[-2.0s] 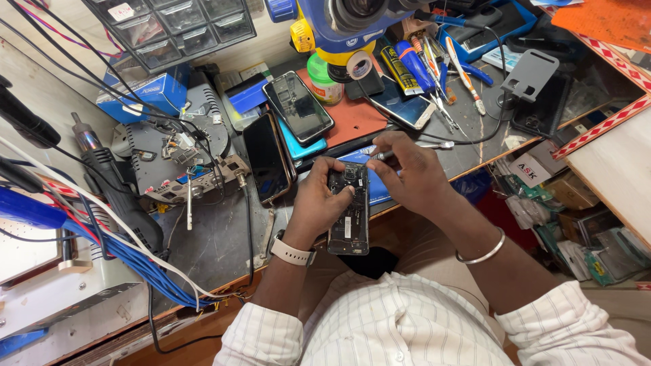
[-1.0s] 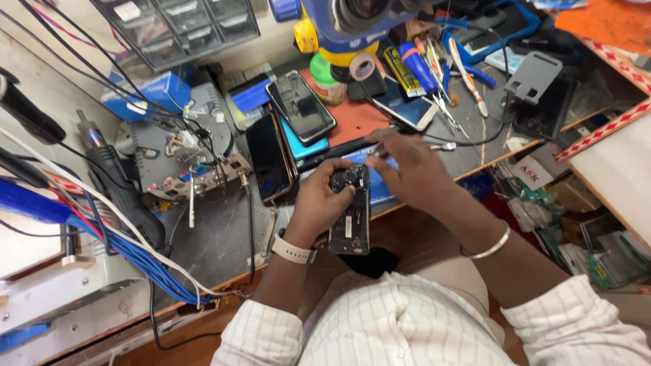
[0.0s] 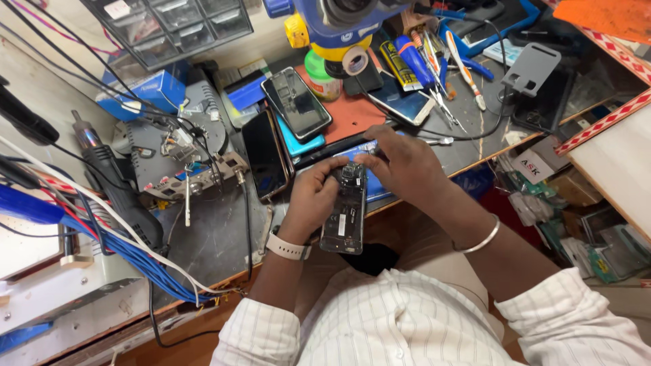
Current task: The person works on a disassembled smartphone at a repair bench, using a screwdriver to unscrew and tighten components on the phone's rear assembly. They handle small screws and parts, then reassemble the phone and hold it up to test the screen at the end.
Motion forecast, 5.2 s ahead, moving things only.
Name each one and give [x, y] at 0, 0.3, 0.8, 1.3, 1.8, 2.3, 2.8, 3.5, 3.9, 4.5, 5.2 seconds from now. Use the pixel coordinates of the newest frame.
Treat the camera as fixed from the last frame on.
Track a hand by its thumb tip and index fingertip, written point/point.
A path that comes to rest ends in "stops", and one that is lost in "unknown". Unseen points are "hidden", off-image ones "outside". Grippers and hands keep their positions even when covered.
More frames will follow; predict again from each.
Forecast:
silver precision screwdriver: [368, 155] [369, 154] [403, 153] [404, 149] [382, 151] [382, 152] stops
left hand: [334, 179]/[347, 161] [335, 178]/[347, 160] [334, 174]/[341, 153] [339, 176]/[345, 172] [350, 176]/[347, 166] stops
right hand: [358, 163]/[367, 134] [358, 164]/[367, 131] [396, 159]/[405, 134] [400, 153]/[409, 132] [381, 158]/[386, 133] [381, 160]/[387, 134] [384, 158]/[391, 133] [380, 160]/[385, 135] [381, 160]/[389, 135] [381, 163]/[390, 137] [382, 165]/[391, 138]

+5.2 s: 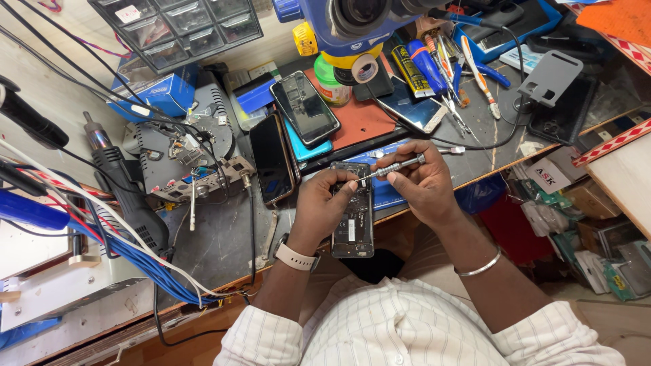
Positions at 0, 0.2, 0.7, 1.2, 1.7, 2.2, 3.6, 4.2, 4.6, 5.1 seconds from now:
silver precision screwdriver: [395, 167] [395, 167] [396, 164] [387, 175] [375, 183] [370, 183] [360, 187] [361, 183] [381, 170] [377, 172]
left hand: [356, 185]/[355, 180] [356, 185]/[356, 180] [350, 177]/[354, 178] [343, 177]/[350, 180] [343, 178]/[347, 180] [342, 180]/[346, 182] [340, 187]/[342, 185] [347, 191]/[345, 188] stops
right hand: [390, 178]/[400, 151] [391, 177]/[402, 150] [393, 175]/[403, 149] [381, 186]/[387, 158] [360, 193]/[374, 164] [359, 190]/[368, 161] [357, 196]/[361, 162] [357, 196]/[363, 164] [374, 178]/[382, 150] [369, 182]/[377, 154]

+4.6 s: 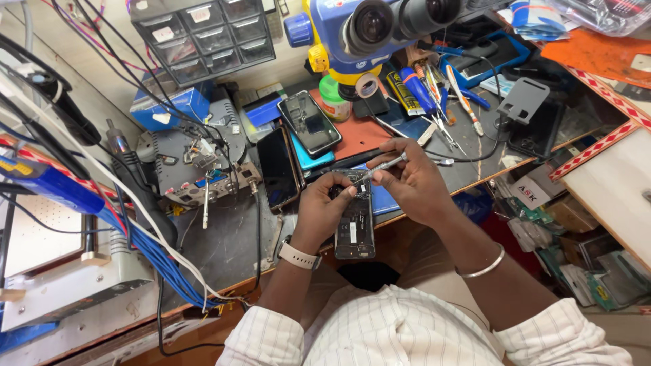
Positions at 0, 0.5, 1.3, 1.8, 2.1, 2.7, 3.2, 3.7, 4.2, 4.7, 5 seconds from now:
silver precision screwdriver: [384, 167] [379, 168] [356, 182] [347, 181] [347, 181] [344, 182] [343, 181] [408, 168] [409, 175] [391, 175] [391, 175]
left hand: [355, 190]/[352, 187] [354, 192]/[350, 189] [351, 197]/[343, 176] [352, 197]/[341, 175] [351, 199]/[341, 177] [351, 195]/[339, 171] [354, 193]/[340, 169] [347, 194]/[341, 172] [349, 195]/[349, 175] [359, 196]/[358, 187] [359, 197]/[358, 184]
right hand: [378, 174]/[384, 149] [373, 177]/[379, 153] [354, 190]/[353, 164] [338, 194]/[341, 167] [338, 197]/[341, 166] [337, 194]/[335, 166] [333, 189]/[337, 157] [395, 171]/[404, 148] [399, 180]/[408, 158] [384, 180]/[391, 157] [383, 181]/[391, 158]

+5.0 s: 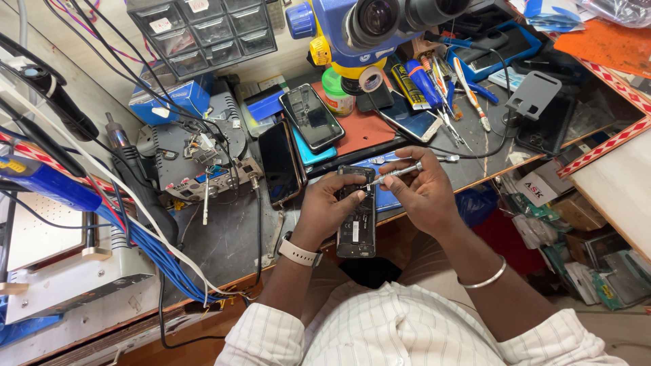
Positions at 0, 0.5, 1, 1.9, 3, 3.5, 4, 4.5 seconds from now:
silver precision screwdriver: [397, 174] [398, 174] [400, 175] [392, 161] [368, 164] [367, 164] [360, 160] [361, 158]
left hand: [364, 195]/[363, 182] [365, 193]/[363, 188] [363, 192]/[361, 188] [346, 184]/[343, 166] stops
right hand: [389, 180]/[397, 156] [388, 180]/[396, 157] [391, 180]/[400, 158] [384, 168]/[394, 145] [363, 170]/[367, 147] [355, 171]/[359, 145] [349, 166]/[355, 137] [362, 165]/[364, 138]

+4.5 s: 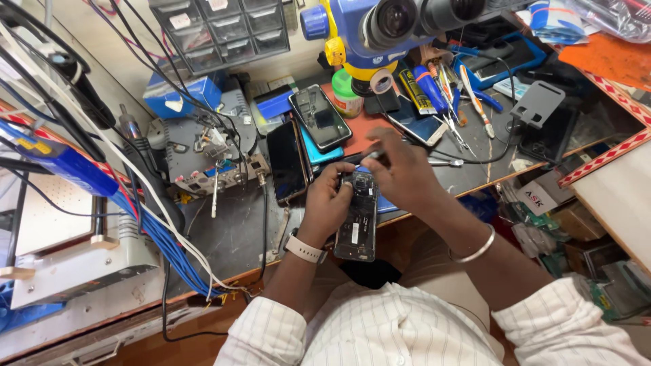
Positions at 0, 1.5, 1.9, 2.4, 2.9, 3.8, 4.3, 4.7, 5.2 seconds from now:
silver precision screwdriver: [371, 157] [419, 173] [414, 178] [418, 176] [397, 176] [397, 177] [403, 176] [399, 173] [388, 170]
left hand: [349, 183]/[354, 169] [346, 188]/[356, 183] [346, 189]/[355, 184] [347, 189]/[356, 185] [363, 196]/[359, 185] [366, 198]/[360, 191] [362, 197]/[357, 187] [359, 195]/[355, 183] [353, 193]/[351, 178]
right hand: [372, 163]/[375, 138] [409, 175]/[421, 155] [403, 181]/[413, 160] [409, 178]/[419, 158] [395, 181]/[403, 159] [394, 184]/[401, 162] [398, 182]/[408, 159] [391, 179]/[399, 156] [377, 181]/[382, 155]

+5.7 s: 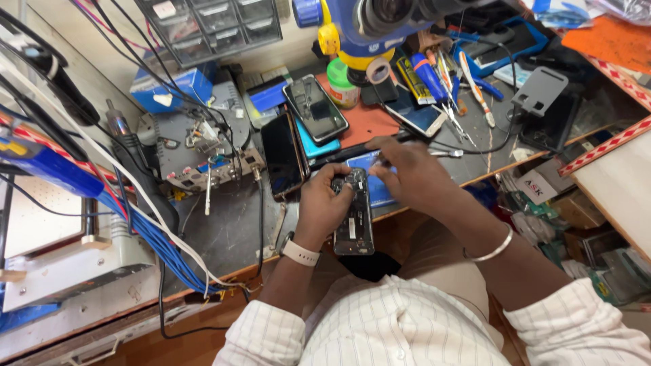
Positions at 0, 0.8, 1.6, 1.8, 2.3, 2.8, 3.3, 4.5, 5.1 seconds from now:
silver precision screwdriver: [379, 162] [378, 163] [383, 163] [399, 160] [411, 163] stops
right hand: [369, 171]/[375, 147] [369, 172]/[379, 146] [375, 173]/[378, 146] [391, 170]/[398, 142] [399, 168]/[407, 145] [403, 167]/[412, 144] [398, 170]/[406, 148] [398, 165]/[409, 145] [400, 164]/[411, 145]

